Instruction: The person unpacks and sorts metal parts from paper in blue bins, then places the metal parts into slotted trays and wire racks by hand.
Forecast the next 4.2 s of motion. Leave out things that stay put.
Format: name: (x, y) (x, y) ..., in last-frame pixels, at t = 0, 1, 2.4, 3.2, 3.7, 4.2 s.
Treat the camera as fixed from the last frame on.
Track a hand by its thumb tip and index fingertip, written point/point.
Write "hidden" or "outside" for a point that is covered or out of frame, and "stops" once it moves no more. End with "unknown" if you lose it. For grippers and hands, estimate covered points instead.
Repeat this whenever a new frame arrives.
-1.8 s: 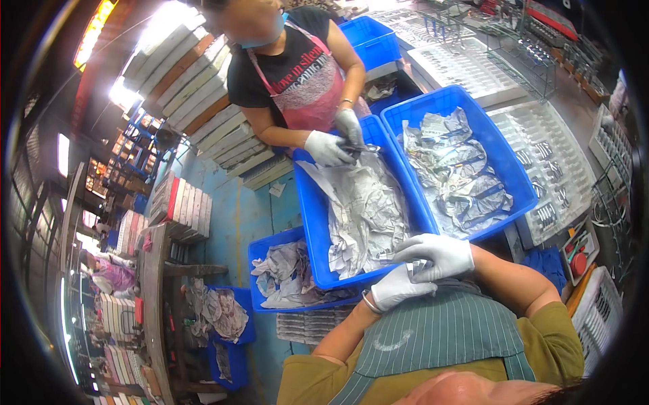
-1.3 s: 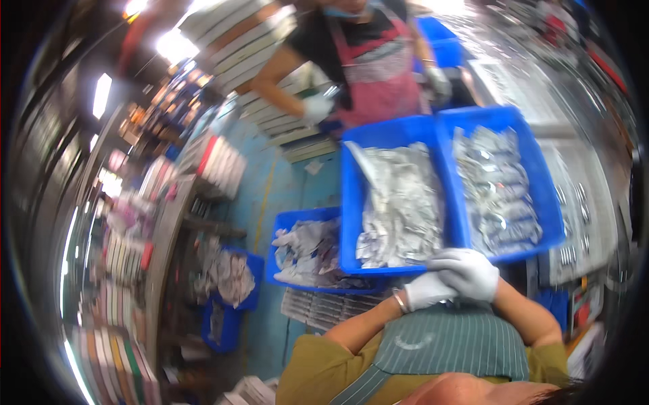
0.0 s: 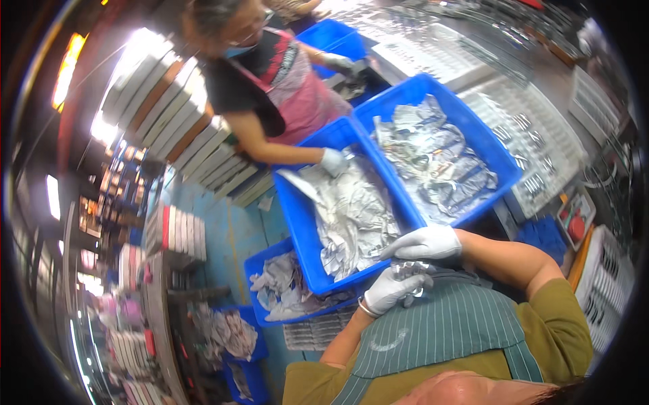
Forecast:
bunch of shiny metal parts: (411, 272) (446, 254) (573, 350) (558, 359) (546, 364) hidden
left hand: (424, 277)/(430, 274) (451, 237)/(457, 239) (530, 268)/(528, 266) (537, 261)/(534, 259) (536, 257)/(532, 254) (542, 238)/(540, 234)
right hand: (401, 257)/(386, 256) (444, 228)/(426, 232) (563, 357)/(561, 357) (554, 361)/(553, 364) (554, 363)/(558, 369) (552, 363)/(552, 365)

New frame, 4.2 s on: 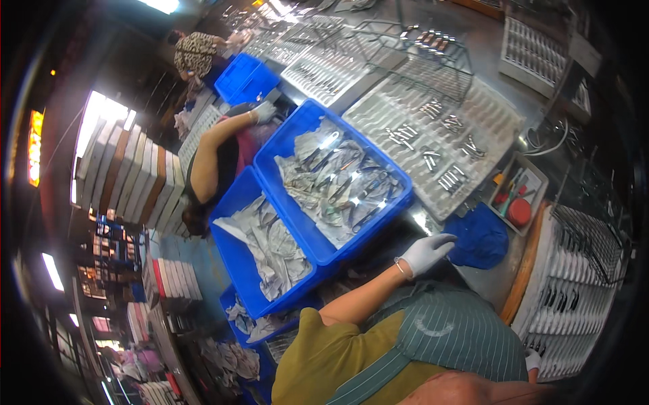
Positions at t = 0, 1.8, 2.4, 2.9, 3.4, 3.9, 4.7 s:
bunch of shiny metal parts: hidden hidden hidden (353, 214) (351, 217) (350, 224) (341, 228)
left hand: (450, 247)/(451, 239) (326, 224)/(323, 218) (336, 209)/(365, 194) (344, 206)/(356, 198) (336, 207)/(356, 204) (338, 213)/(354, 206) (338, 214)/(356, 206)

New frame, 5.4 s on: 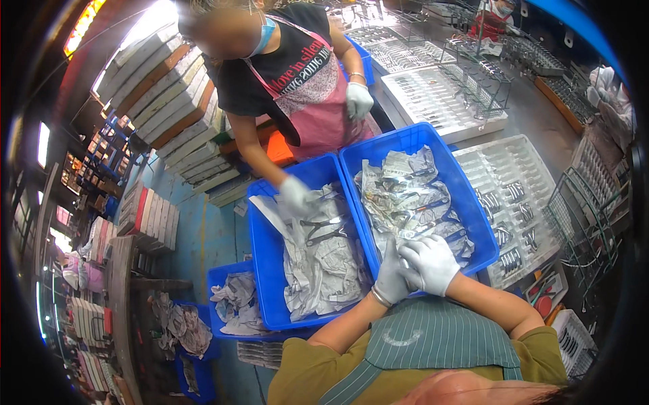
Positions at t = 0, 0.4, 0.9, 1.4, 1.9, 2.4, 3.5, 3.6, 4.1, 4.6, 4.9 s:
bunch of shiny metal parts: (409, 267) (411, 266) (414, 264) (416, 256) (462, 259) (500, 188) (474, 173) stops
left hand: (391, 243)/(418, 242) (398, 239)/(427, 240) (399, 238)/(427, 239) (410, 248)/(426, 247) (454, 248)/(453, 262) (416, 271)/(411, 266) (410, 282)/(406, 278) (413, 280)/(408, 277) (413, 267)/(407, 259) (387, 260)/(362, 249) (387, 258)/(362, 245)
right hand: (406, 273)/(405, 254) (409, 265)/(407, 247) (410, 258)/(410, 244) (427, 260)/(436, 243) (447, 271)/(443, 267) (488, 193)/(488, 190) (476, 166)/(475, 164) (471, 166)/(470, 164) (467, 195)/(468, 186) (473, 197)/(479, 188) (474, 197)/(481, 189)

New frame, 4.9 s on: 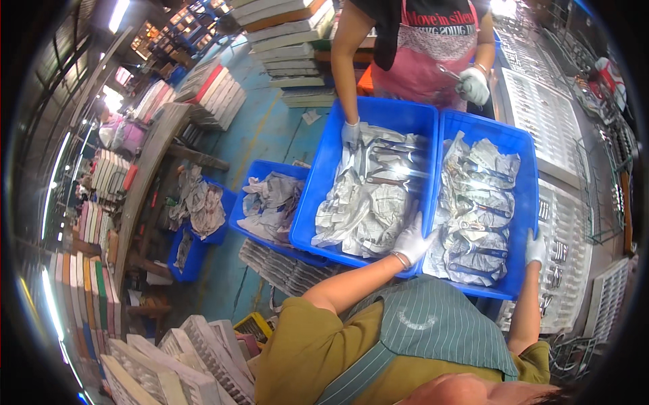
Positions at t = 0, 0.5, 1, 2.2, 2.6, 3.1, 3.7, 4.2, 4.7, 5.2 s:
left hand: (434, 234)/(418, 209) (435, 231)/(418, 211) (432, 231)/(415, 210) (424, 226)/(409, 207) (428, 231)/(413, 200) (424, 229)/(412, 199) (417, 225)/(408, 196) (423, 229)/(408, 202) stops
right hand: (530, 230)/(538, 228) (529, 231)/(537, 229) (526, 232)/(535, 229) (524, 229)/(531, 225) (521, 229)/(528, 229) (521, 227)/(524, 228) (516, 220)/(518, 221) (518, 228)/(521, 231) (520, 229)/(523, 229) unknown

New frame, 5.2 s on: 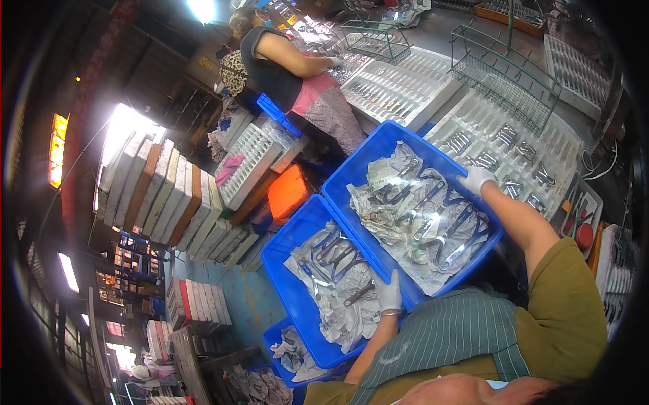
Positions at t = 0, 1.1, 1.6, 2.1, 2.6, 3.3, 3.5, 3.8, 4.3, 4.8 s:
left hand: (396, 271)/(370, 267) (405, 255)/(379, 256) (402, 262)/(382, 262) (398, 269)/(375, 264) stops

